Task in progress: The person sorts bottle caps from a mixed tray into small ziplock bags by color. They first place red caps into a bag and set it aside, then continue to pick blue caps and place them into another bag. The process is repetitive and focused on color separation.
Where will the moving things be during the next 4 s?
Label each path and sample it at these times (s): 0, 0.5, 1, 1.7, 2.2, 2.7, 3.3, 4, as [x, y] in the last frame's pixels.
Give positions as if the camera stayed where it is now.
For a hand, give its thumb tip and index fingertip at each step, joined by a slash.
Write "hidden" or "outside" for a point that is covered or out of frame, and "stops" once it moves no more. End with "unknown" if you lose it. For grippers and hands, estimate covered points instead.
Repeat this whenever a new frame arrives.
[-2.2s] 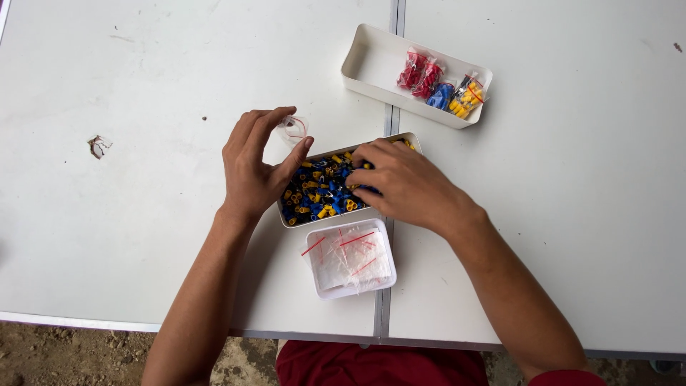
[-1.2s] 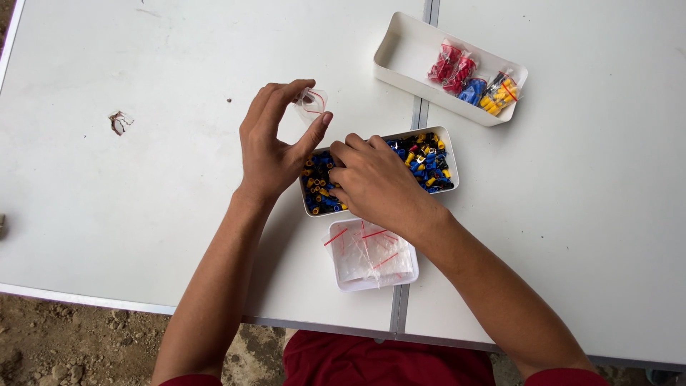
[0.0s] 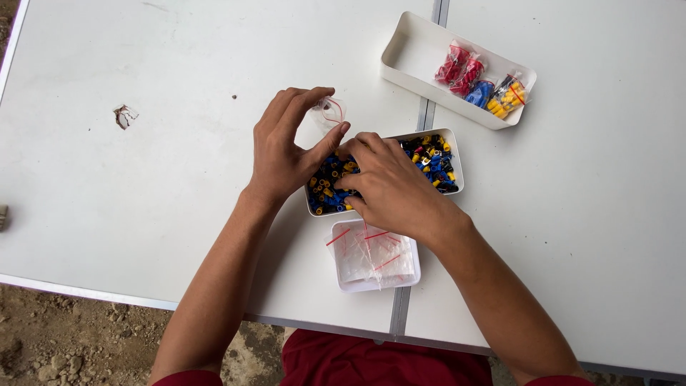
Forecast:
small clear ziplock bag with red seal: [328, 110] [329, 111] [338, 124] [331, 119] [333, 123] stops
left hand: [346, 121]/[331, 88] [346, 119]/[333, 87] [356, 133]/[345, 100] [347, 124]/[337, 94] [352, 126]/[339, 96] stops
right hand: [349, 199]/[340, 189] [352, 190]/[348, 186] [373, 152]/[366, 142] [343, 194]/[339, 190] [351, 197]/[348, 190] [345, 197]/[341, 190] [347, 192]/[342, 188] [340, 188]/[342, 179]

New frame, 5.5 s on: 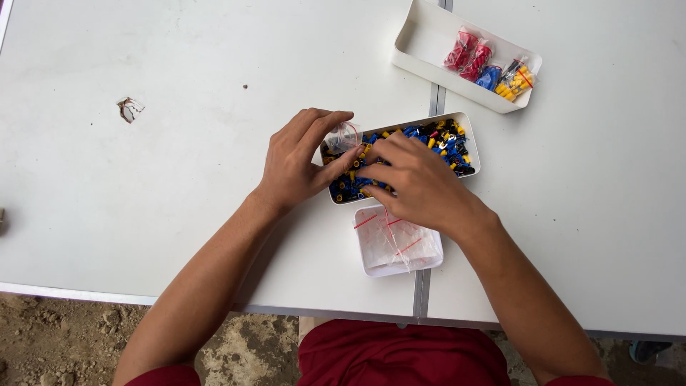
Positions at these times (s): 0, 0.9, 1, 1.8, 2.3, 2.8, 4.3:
small clear ziplock bag with red seal: [342, 138] [337, 138] [335, 138] [337, 139] [338, 141] [326, 131] [331, 136]
left hand: [358, 146]/[350, 115] [355, 145]/[347, 115] [351, 145]/[344, 114] [352, 146]/[346, 114] [352, 148]/[345, 116] [342, 139]/[333, 106] [346, 142]/[338, 109]
right hand: [367, 183]/[363, 178] [362, 179]/[361, 178] [366, 176]/[364, 172] [353, 179]/[352, 176] [377, 153]/[372, 141] [356, 172]/[352, 171] [359, 184]/[354, 180]

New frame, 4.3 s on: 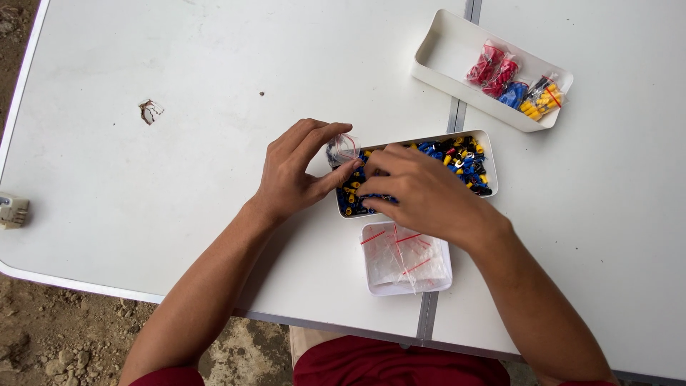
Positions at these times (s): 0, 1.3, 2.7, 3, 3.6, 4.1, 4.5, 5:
right hand: [368, 199]/[364, 195] [356, 198]/[356, 194] [349, 211]/[345, 199] [363, 200]/[355, 187] [352, 201]/[350, 197] [348, 203]/[343, 199] [358, 200]/[356, 199] [369, 185]/[361, 181]

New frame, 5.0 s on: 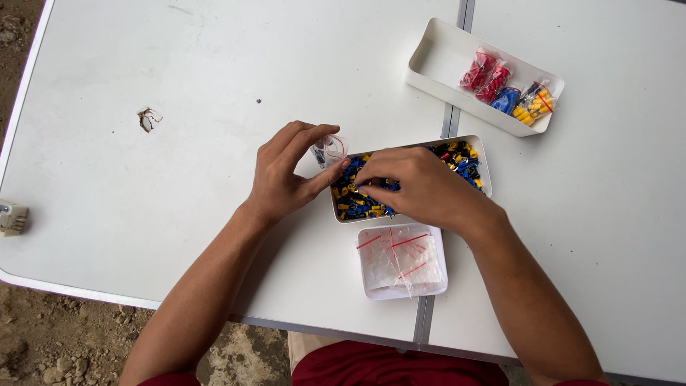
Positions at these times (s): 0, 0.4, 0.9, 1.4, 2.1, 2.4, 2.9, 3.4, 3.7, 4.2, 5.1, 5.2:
small clear ziplock bag with red seal: [329, 150] [336, 159] [321, 146] [323, 147] [323, 147] [323, 148] [325, 148] [332, 156] [337, 161] [327, 151] [337, 158] [336, 158]
blue cap-like wire terminal: [357, 189] [353, 159] hidden hidden hidden hidden hidden hidden hidden hidden hidden hidden
blue cap-like wire terminal: hidden hidden hidden hidden hidden hidden [377, 169] [376, 155] [354, 163] hidden hidden hidden
left hand: [345, 158]/[337, 128] [352, 167]/[347, 136] [337, 153]/[330, 121] [340, 153]/[331, 124] [340, 154]/[332, 124] [341, 154]/[333, 125] [340, 154]/[332, 125] [349, 165]/[342, 133] [353, 170]/[348, 140] [345, 160]/[337, 128] [352, 168]/[346, 135] [352, 168]/[346, 135]
right hand: [364, 189]/[356, 186] [359, 158]/[349, 155] [353, 178]/[345, 170] [384, 191]/[375, 183] [365, 181]/[366, 173] [347, 179]/[349, 175] [378, 171]/[374, 169] [383, 163]/[378, 148] [364, 166]/[351, 154] [352, 177]/[350, 167] [374, 162]/[367, 150] [371, 166]/[366, 155]

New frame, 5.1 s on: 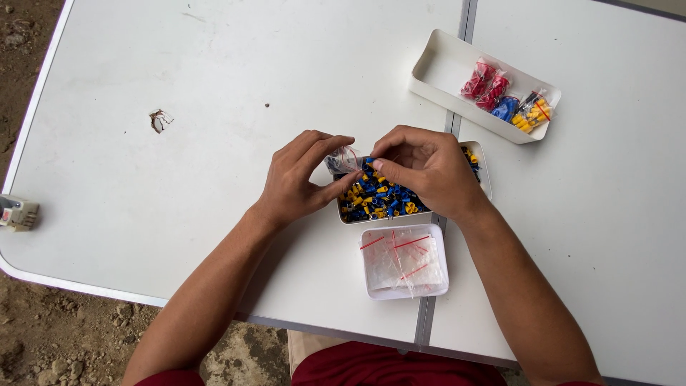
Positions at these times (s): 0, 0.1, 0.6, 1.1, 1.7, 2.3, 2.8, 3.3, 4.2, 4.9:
small clear ziplock bag with red seal: [343, 161] [343, 161] [345, 162] [343, 161] [354, 158] [353, 158] [356, 155] [354, 146] [351, 156] [337, 144]
blue cap-like wire terminal: [370, 161] [369, 165] [376, 148] hidden hidden hidden hidden hidden hidden hidden
left hand: [357, 170]/[352, 139] [358, 170]/[353, 139] [358, 171]/[354, 141] [360, 172]/[356, 137] [352, 164]/[357, 143] [350, 163]/[341, 141] [339, 151]/[343, 129] [351, 163]/[354, 131] [349, 163]/[360, 142] [333, 144]/[344, 134]
right hand: [379, 165]/[372, 153] [376, 169]/[371, 158] [377, 154]/[368, 140] [357, 175]/[352, 161] [374, 165]/[367, 164] [367, 168]/[358, 157] [370, 164]/[364, 153] [373, 156]/[367, 148] [368, 163]/[360, 167] [379, 158]/[364, 146]

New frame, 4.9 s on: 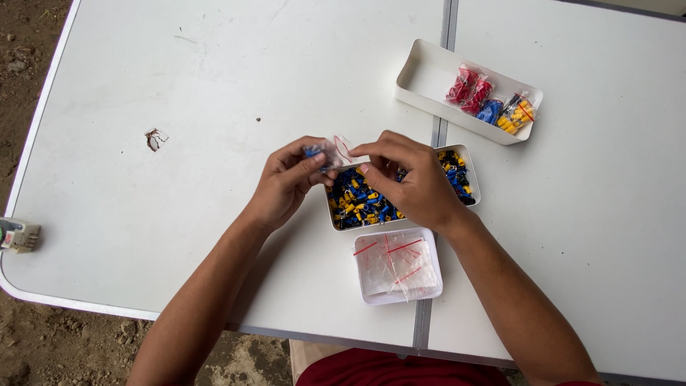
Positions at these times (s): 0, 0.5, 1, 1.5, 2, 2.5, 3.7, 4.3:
small clear ziplock bag with red seal: [327, 153] [315, 143] [316, 143] [318, 144] [316, 144] [317, 144] [339, 164] [327, 155]
left hand: [322, 154]/[333, 143] [305, 139]/[319, 133] [306, 139]/[321, 132] [308, 141]/[324, 134] [307, 141]/[323, 132] [308, 139]/[324, 132] [349, 183]/[343, 142] [342, 173]/[338, 141]
right hand: [366, 165]/[351, 155] [361, 197]/[361, 184] [370, 189]/[362, 186] [396, 181]/[387, 181] [384, 201]/[373, 194] [394, 189]/[393, 182] [366, 165]/[358, 159] [398, 197]/[395, 191]

